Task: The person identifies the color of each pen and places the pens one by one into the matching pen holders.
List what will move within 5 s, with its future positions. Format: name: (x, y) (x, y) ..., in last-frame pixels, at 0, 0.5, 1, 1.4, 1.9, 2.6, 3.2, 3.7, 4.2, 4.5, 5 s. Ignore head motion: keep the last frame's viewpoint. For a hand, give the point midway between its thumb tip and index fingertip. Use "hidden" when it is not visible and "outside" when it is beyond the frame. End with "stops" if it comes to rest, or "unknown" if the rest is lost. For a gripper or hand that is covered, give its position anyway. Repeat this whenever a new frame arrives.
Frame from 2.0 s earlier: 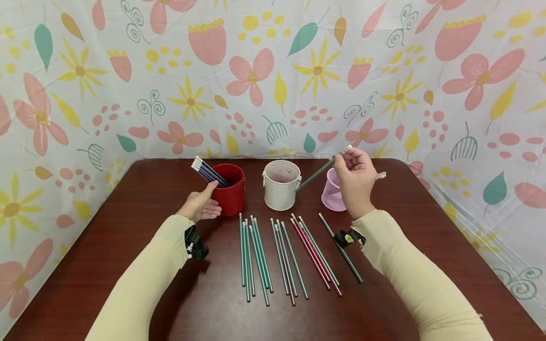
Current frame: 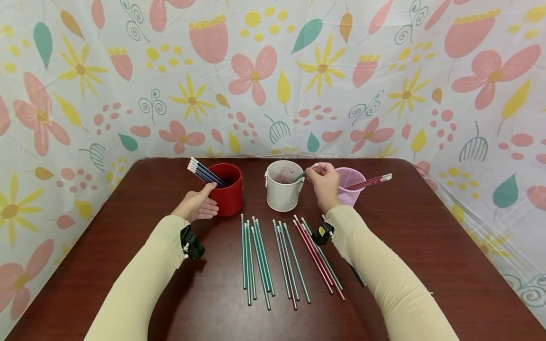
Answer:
green pencil: (354, 271) (354, 271) (354, 271) (337, 249) (329, 228) (310, 205) (311, 172) (307, 163) (302, 173) (302, 176) (298, 177)
right hand: (320, 168) (320, 186) unknown

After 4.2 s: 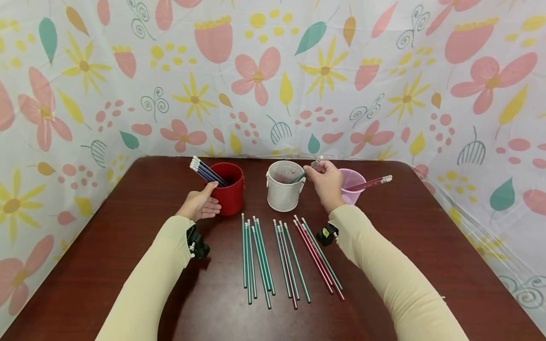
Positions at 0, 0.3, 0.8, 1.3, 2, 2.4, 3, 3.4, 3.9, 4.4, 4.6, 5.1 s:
green pencil: (322, 254) (322, 254) (322, 254) (322, 254) (322, 254) (323, 255) (323, 255) (323, 254) (318, 235) (319, 227) (319, 220) (326, 197)
right hand: (318, 169) (318, 174) (313, 178) (322, 227) (324, 241) (326, 243) (323, 243) (325, 243) (321, 223) (322, 208) (323, 206) (342, 188)

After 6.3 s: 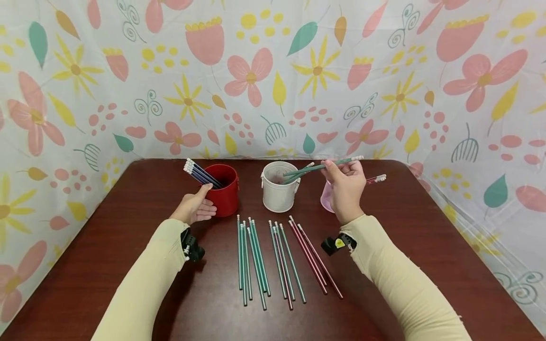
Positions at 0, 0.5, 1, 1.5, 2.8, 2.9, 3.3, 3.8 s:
green pencil: (322, 166) (323, 151) (311, 162) (308, 171) (296, 175) stops
right hand: (341, 158) (340, 146) (329, 154) (323, 165) (307, 177) (306, 177) (304, 185) (296, 234)

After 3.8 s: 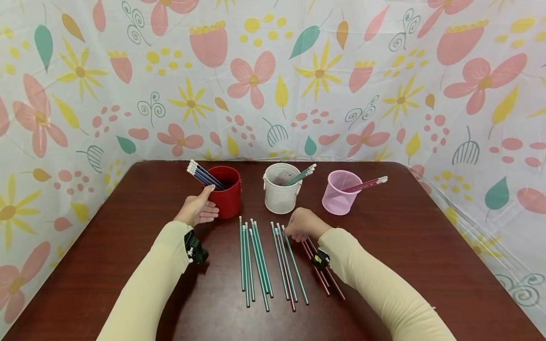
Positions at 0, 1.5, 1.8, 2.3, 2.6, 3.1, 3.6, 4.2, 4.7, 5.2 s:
green pencil: (295, 264) (297, 253) (294, 249) (290, 234) (292, 214) (302, 189) (313, 166) (301, 168) (300, 176) (302, 177)
right hand: (298, 235) (295, 237) (290, 224) (293, 207) (302, 196) (321, 182) (333, 167) (317, 164) (315, 171) (313, 174)

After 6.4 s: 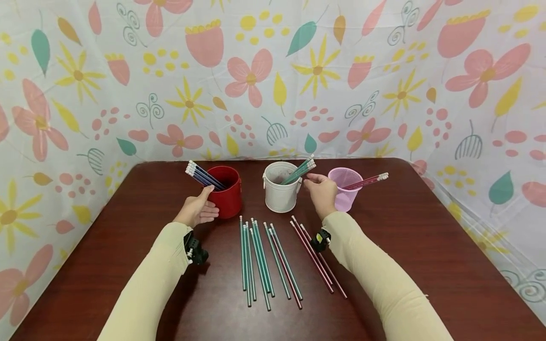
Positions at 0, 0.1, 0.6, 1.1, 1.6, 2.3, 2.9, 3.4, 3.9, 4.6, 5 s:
green pencil: (287, 261) (287, 261) (287, 261) (287, 261) (286, 263) (275, 222) (285, 178) (305, 154) (316, 153) (301, 171) (302, 171)
right hand: (314, 179) (313, 182) (297, 218) (294, 247) (293, 252) (282, 217) (297, 164) (319, 146) (331, 148) (316, 167) (312, 172)

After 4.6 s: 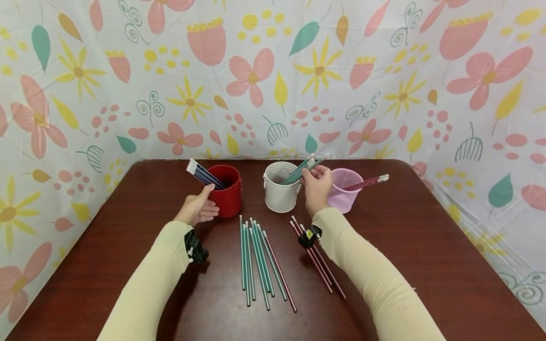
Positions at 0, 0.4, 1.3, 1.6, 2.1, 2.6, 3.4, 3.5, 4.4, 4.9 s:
red pencil: hidden hidden (324, 262) (324, 262) (322, 262) (328, 250) (341, 190) (347, 186) (371, 181) (363, 184)
right hand: (317, 168) (313, 172) (311, 193) (315, 225) (322, 245) (320, 234) (353, 184) (363, 177) (392, 175) (380, 181)

